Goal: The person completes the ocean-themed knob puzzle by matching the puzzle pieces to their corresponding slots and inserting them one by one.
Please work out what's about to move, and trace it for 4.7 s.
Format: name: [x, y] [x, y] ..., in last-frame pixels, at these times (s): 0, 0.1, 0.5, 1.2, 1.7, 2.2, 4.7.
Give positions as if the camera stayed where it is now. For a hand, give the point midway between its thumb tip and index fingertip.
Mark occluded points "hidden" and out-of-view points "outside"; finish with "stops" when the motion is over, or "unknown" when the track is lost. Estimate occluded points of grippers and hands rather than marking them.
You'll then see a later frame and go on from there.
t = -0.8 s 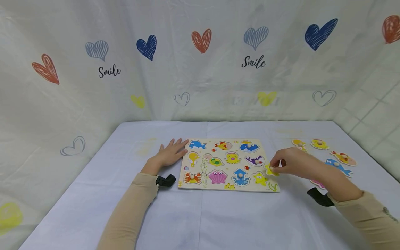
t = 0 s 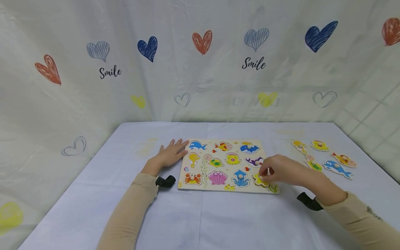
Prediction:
right hand: [266, 182] [265, 182] [265, 181] [264, 183] [271, 170] [285, 151] unknown

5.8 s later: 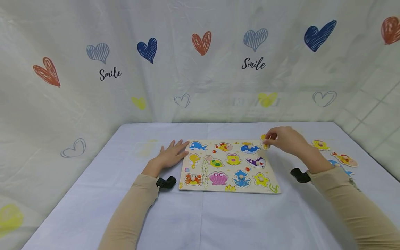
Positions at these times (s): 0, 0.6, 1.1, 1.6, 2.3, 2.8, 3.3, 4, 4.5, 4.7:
yellow seahorse puzzle piece: [266, 142] [246, 144] [229, 146] [216, 150] [200, 154] [193, 161] stops
right hand: [271, 143] [250, 146] [235, 147] [221, 151] [205, 155] [198, 159] [197, 160] [197, 161] [198, 155] [202, 152]

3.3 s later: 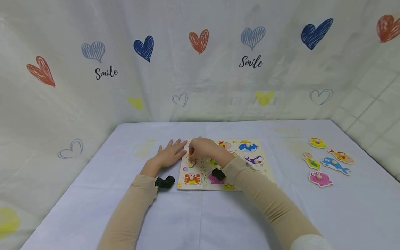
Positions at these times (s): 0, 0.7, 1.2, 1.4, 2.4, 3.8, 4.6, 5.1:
green turtle puzzle piece: [312, 161] [312, 161] [312, 161] [312, 161] hidden [312, 160] [309, 157] [299, 153]
right hand: [195, 160] [196, 160] [197, 154] [200, 151] [258, 140] [317, 161] [316, 158] [304, 154]

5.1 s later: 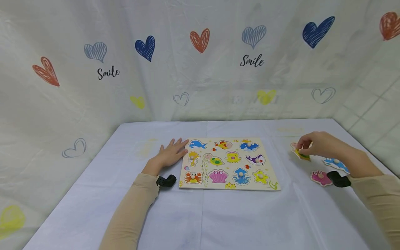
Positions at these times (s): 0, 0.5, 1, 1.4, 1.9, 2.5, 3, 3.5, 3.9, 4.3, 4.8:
green turtle puzzle piece: [301, 152] [280, 150] [257, 150] [238, 153] [222, 155] [215, 159] stops
right hand: [306, 153] [284, 152] [261, 152] [243, 155] [226, 159] [219, 160] [217, 161] [216, 160] [224, 152] [245, 150] [275, 154]

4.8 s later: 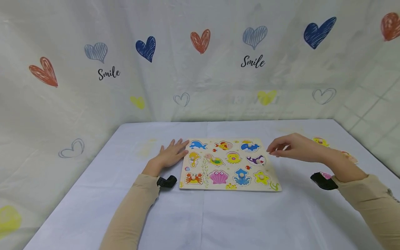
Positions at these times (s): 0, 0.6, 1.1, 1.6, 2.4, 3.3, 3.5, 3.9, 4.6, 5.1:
pink shell puzzle piece: [325, 176] [325, 176] [323, 179] [321, 176] [295, 163] [248, 161] [241, 162] [230, 165] [219, 176] [218, 177]
right hand: [276, 155] [317, 170] [327, 178] [326, 176] [298, 164] [253, 163] [246, 164] [234, 168] [223, 176] [221, 177]

